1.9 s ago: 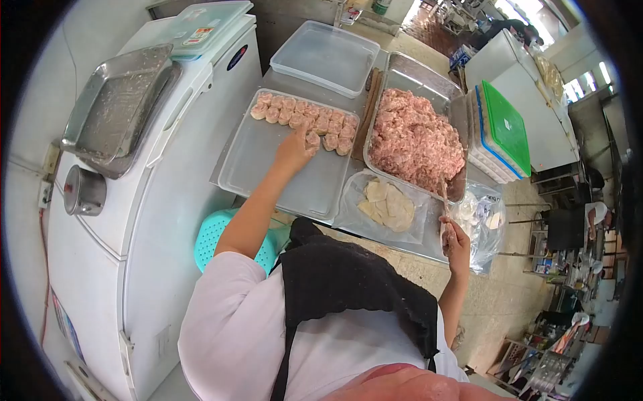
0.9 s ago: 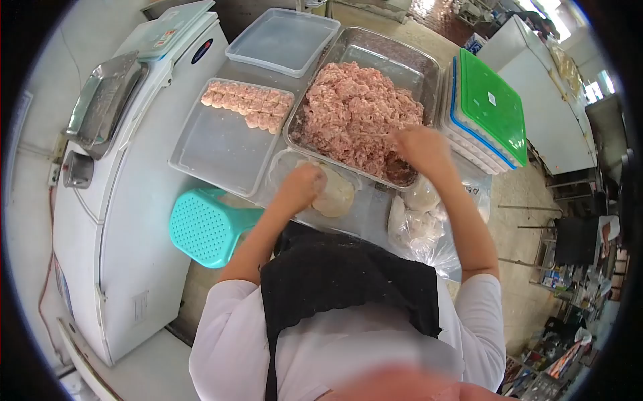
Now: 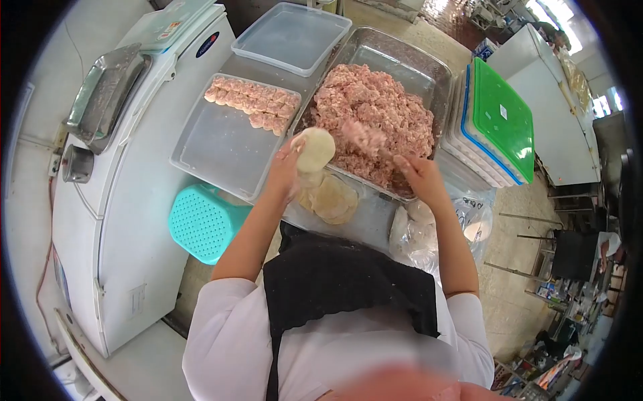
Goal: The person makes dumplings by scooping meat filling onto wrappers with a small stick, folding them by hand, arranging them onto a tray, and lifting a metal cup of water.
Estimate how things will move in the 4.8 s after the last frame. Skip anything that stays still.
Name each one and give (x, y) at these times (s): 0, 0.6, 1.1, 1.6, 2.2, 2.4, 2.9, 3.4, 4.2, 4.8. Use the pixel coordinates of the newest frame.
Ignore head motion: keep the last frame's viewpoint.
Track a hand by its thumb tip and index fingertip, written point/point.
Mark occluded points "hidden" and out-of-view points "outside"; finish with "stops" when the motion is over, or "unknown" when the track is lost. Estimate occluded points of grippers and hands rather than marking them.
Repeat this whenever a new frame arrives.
small flat filling stick: (383, 152) (351, 131) (394, 142) (399, 152) (420, 151) (401, 151) (426, 159) (370, 157) (368, 188) (372, 181)
round wrapper / meat dumpling: (315, 149) (332, 105) (340, 102) (363, 139) (375, 135) (371, 136) (368, 138) (333, 138) (225, 119) (245, 118)
left hand: (304, 143)/(309, 134) (296, 76)/(337, 83) (344, 105)/(350, 87) (366, 153)/(372, 130) (389, 154)/(395, 127) (379, 153)/(381, 134) (391, 157)/(385, 129) (345, 166)/(341, 137) (228, 124)/(225, 107) (246, 127)/(241, 101)
right hand: (397, 160)/(396, 158) (379, 167)/(377, 150) (408, 154)/(404, 147) (421, 167)/(417, 153) (436, 172)/(431, 158) (426, 167)/(421, 153) (447, 176)/(445, 163) (403, 188)/(404, 168) (365, 218)/(365, 209) (384, 203)/(387, 202)

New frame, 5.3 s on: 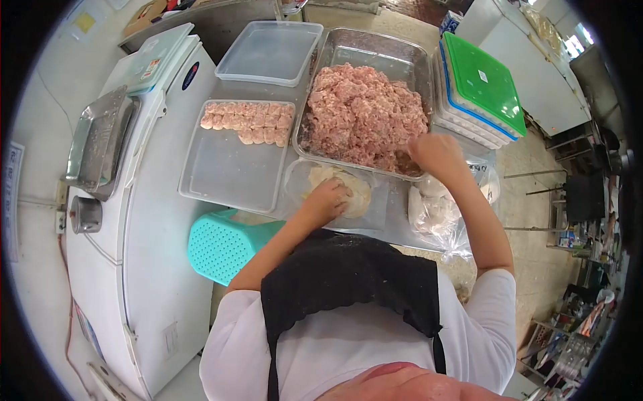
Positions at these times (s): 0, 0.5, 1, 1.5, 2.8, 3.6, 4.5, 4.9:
small flat filling stick: (401, 152) (398, 146) (398, 136) (364, 127) (383, 132) (408, 134) (432, 141) (392, 159)
round wrapper / meat dumpling: hidden (330, 181) (339, 136) (334, 110) (333, 109) (365, 114) (378, 134) (269, 132)
left hand: (343, 201)/(346, 192) (326, 177)/(328, 177) (324, 125)/(335, 118) (296, 91)/(330, 89) (346, 127)/(351, 111) (378, 129)/(376, 117) (400, 148)/(388, 132) (287, 149)/(275, 129)
right hand: (417, 152)/(422, 153) (408, 143)/(416, 147) (415, 145)/(412, 148) (389, 152)/(385, 136) (395, 164)/(394, 151) (426, 153)/(422, 142) (453, 162)/(448, 148) (413, 175)/(411, 159)

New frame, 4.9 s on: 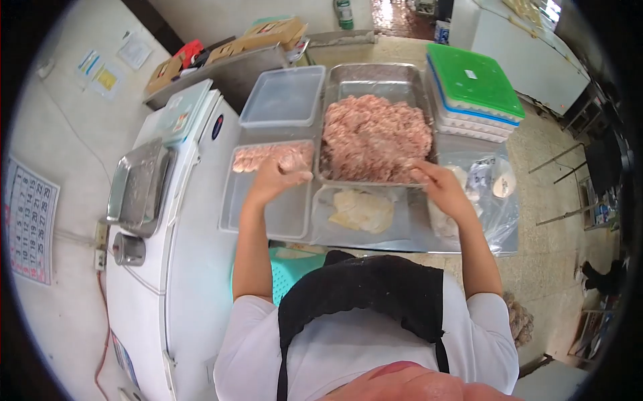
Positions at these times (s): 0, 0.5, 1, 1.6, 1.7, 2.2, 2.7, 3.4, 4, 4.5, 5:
small flat filling stick: (396, 167) (390, 189) (405, 197) (413, 174) (421, 168) (413, 170) (413, 178) (389, 158) (392, 150) (415, 136) (417, 139)
round wrapper / meat dumpling: (290, 162) (244, 184) (265, 174) stops
round wrapper / meat dumpling: hidden hidden hidden hidden hidden (356, 197) (339, 180) (329, 149) (359, 140) (386, 131) (374, 143)
left hand: (307, 174)/(295, 160) (251, 189)/(237, 167) (268, 177)/(257, 153) (372, 217)/(374, 207) (380, 219)/(381, 210) (348, 194)/(350, 193) (330, 173)/(330, 165) (308, 140)/(326, 136) (326, 122)/(354, 118) (391, 137)/(379, 110) (388, 151)/(383, 144)
right hand: (416, 177)/(413, 164) (397, 211)/(393, 201) (413, 221)/(406, 222) (429, 180)/(432, 182) (438, 162)/(440, 164) (424, 173)/(431, 174) (421, 180)/(429, 184) (403, 164)/(402, 167) (418, 167)/(413, 155) (438, 149)/(432, 151) (438, 147)/(432, 138)

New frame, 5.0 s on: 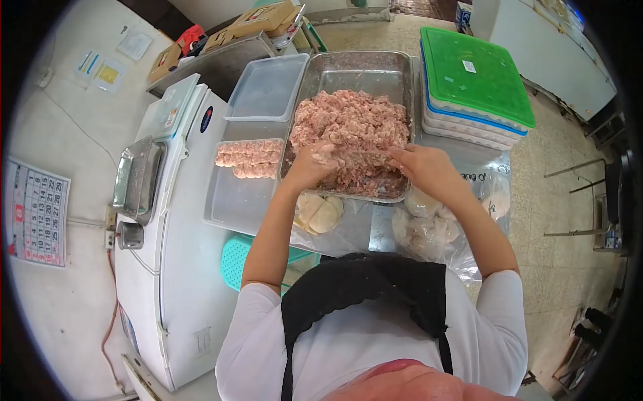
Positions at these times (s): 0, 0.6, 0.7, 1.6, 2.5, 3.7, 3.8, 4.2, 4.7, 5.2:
small flat filling stick: (368, 154) (328, 183) (327, 179) (348, 204) (368, 192) (381, 178) (374, 195) (361, 187) (321, 186) (318, 161)
round wrapper / meat dumpling: (325, 154) (306, 174) (302, 175) (223, 181) (233, 171) stops
round wrapper / meat dumpling: hidden hidden hidden hidden hidden (296, 201) (287, 199) (258, 190) (240, 189) (273, 166)
left hand: (341, 163)/(337, 154) (320, 191)/(319, 165) (310, 195)/(309, 171) (221, 188)/(217, 176) (253, 189)/(248, 171) (285, 197)/(291, 188) (277, 193)/(283, 185) (252, 186)/(256, 176) (233, 186)/(235, 176) (260, 162)/(269, 153)
right hand: (393, 166)/(390, 153) (361, 196)/(360, 183) (357, 192)/(357, 179) (350, 229)/(357, 221) (380, 195)/(385, 197) (401, 178)/(404, 181) (393, 192)/(397, 196) (389, 185)/(394, 188) (333, 193)/(338, 196) (322, 167)/(328, 170)

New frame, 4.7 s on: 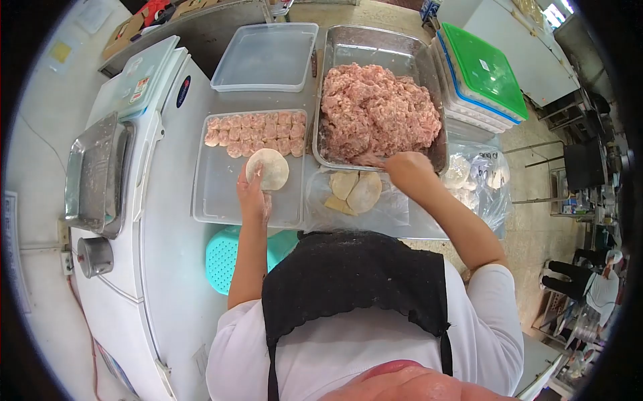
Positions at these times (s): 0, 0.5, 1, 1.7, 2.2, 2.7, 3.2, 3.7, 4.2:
small flat filling stick: (377, 161) (386, 134) (416, 128) (423, 132) (447, 131) (421, 124) (434, 152) (344, 173) (400, 184)
round wrapper / meat dumpling: (267, 169) (318, 138) (376, 119) (390, 119) (414, 120) (385, 125) (399, 147) (311, 163) (211, 163)
left hand: (260, 166)/(257, 154) (304, 134)/(310, 123) (346, 94)/(376, 90) (366, 97)/(384, 98) (432, 139)/(432, 110) (404, 134)/(395, 114) (418, 173)/(409, 136) (335, 190)/(326, 153) (219, 166)/(209, 151)
right hand: (394, 168)/(397, 171) (396, 140)/(391, 145) (435, 151)/(433, 138) (455, 152)/(447, 140) (474, 148)/(463, 142) (442, 141)/(434, 128) (461, 166)/(452, 151) (386, 189)/(381, 171) (411, 215)/(406, 206)

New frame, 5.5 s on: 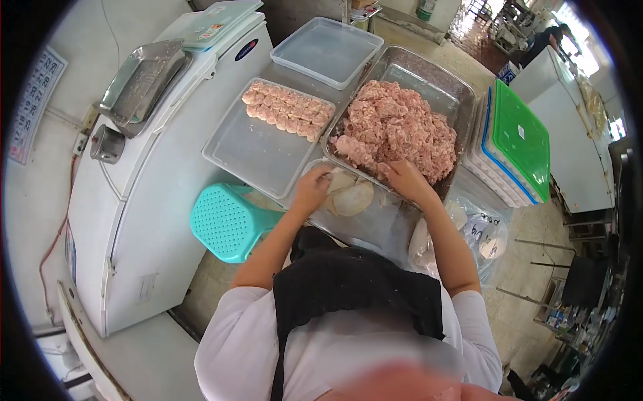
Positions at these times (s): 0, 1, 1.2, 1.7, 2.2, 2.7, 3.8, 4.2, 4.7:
small flat filling stick: (376, 166) (400, 132) (388, 123) (394, 141) (428, 154) (426, 135) (426, 153) (350, 150) (383, 140)
round wrapper / meat dumpling: (339, 179) (358, 121) (360, 101) (365, 115) (396, 124) (376, 125) (361, 127) (322, 127) (333, 125)
left hand: (328, 178)/(330, 172) (336, 102)/(359, 104) (319, 75)/(366, 77) (344, 85)/(380, 98) (406, 141)/(408, 101) (387, 142)/(377, 122) (368, 151)/(370, 116) (326, 160)/(347, 133) (344, 149)/(347, 127)
right hand: (383, 166)/(387, 176) (399, 146)/(390, 145) (387, 150)/(392, 140) (420, 176)/(420, 157) (446, 172)/(434, 169) (442, 163)/(439, 147) (440, 175)/(448, 167) (365, 179)/(369, 165) (402, 174)/(405, 153)

